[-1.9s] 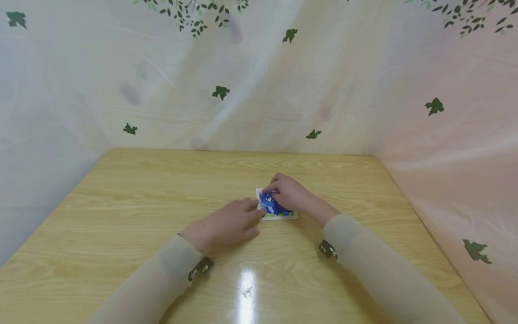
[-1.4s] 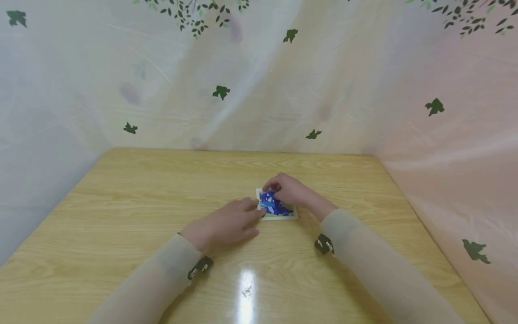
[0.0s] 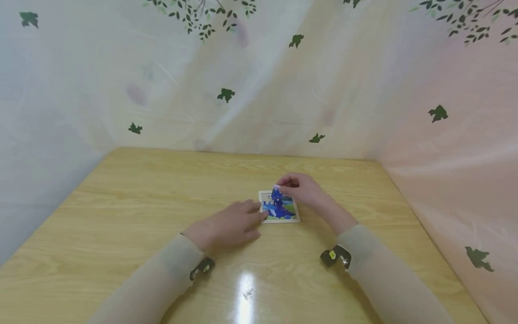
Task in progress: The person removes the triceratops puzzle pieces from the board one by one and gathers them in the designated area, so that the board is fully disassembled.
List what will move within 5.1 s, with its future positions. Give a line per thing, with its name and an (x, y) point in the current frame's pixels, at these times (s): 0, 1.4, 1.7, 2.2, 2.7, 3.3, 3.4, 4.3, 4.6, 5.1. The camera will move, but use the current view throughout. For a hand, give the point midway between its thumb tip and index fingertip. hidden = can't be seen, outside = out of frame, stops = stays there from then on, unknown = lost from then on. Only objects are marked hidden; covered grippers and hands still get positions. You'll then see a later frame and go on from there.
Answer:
dark blue corner puzzle piece: (277, 193) (323, 195) (323, 196) (323, 199) stops
right hand: (279, 187) (323, 191) (324, 193) (323, 195) (322, 196) (322, 193) (323, 192) (285, 181) (273, 186) (269, 196)

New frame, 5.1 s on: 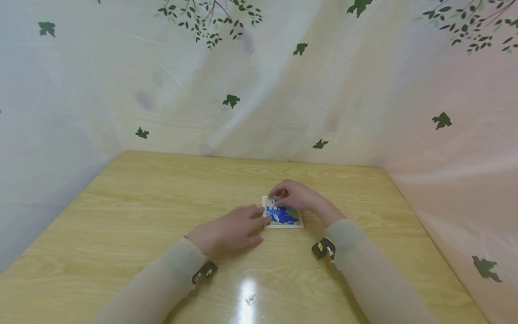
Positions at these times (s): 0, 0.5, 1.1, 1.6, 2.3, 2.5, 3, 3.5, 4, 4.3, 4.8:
blue and white edge puzzle piece: (276, 202) (278, 202) (278, 202) (278, 201) (284, 191) (291, 185) (316, 185) (333, 194) (340, 203) stops
right hand: (272, 201) (275, 204) (276, 203) (275, 203) (282, 193) (288, 187) (317, 181) (333, 191) (342, 200) stops

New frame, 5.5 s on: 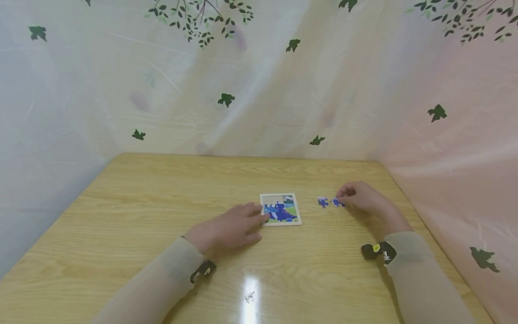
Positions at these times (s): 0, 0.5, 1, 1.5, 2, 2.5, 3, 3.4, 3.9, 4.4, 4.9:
teal and white corner puzzle piece: (288, 200) (288, 200) (288, 200) (288, 200) (288, 200) (288, 200) (288, 200) (288, 200) (288, 200) (292, 192) (307, 189)
right hand: (338, 200) (339, 189) (312, 181) (289, 190) (286, 199) (286, 202) (286, 202) (286, 202) (285, 199) (292, 189) (308, 186)

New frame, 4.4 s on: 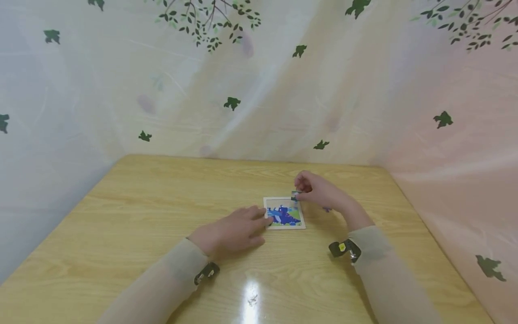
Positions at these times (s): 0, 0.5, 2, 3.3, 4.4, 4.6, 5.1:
teal and white corner puzzle piece: (296, 195) (312, 192) (358, 206) stops
right hand: (296, 192) (312, 190) (357, 203) (358, 205) (287, 193) (279, 199) (277, 209)

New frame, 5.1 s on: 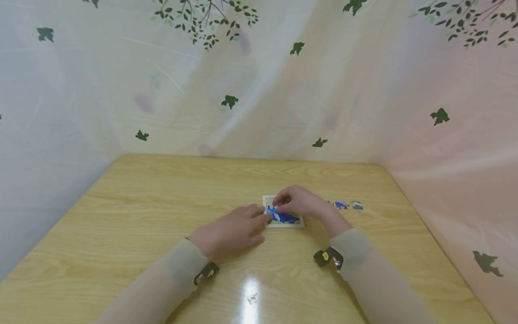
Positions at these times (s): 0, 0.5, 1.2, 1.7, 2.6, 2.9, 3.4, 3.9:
light blue edge puzzle piece: (273, 211) (273, 211) (274, 209) (274, 206) (306, 195) (316, 199) (326, 207) (327, 211)
right hand: (275, 207) (276, 210) (277, 208) (278, 204) (310, 193) (319, 198) (330, 206) (330, 210)

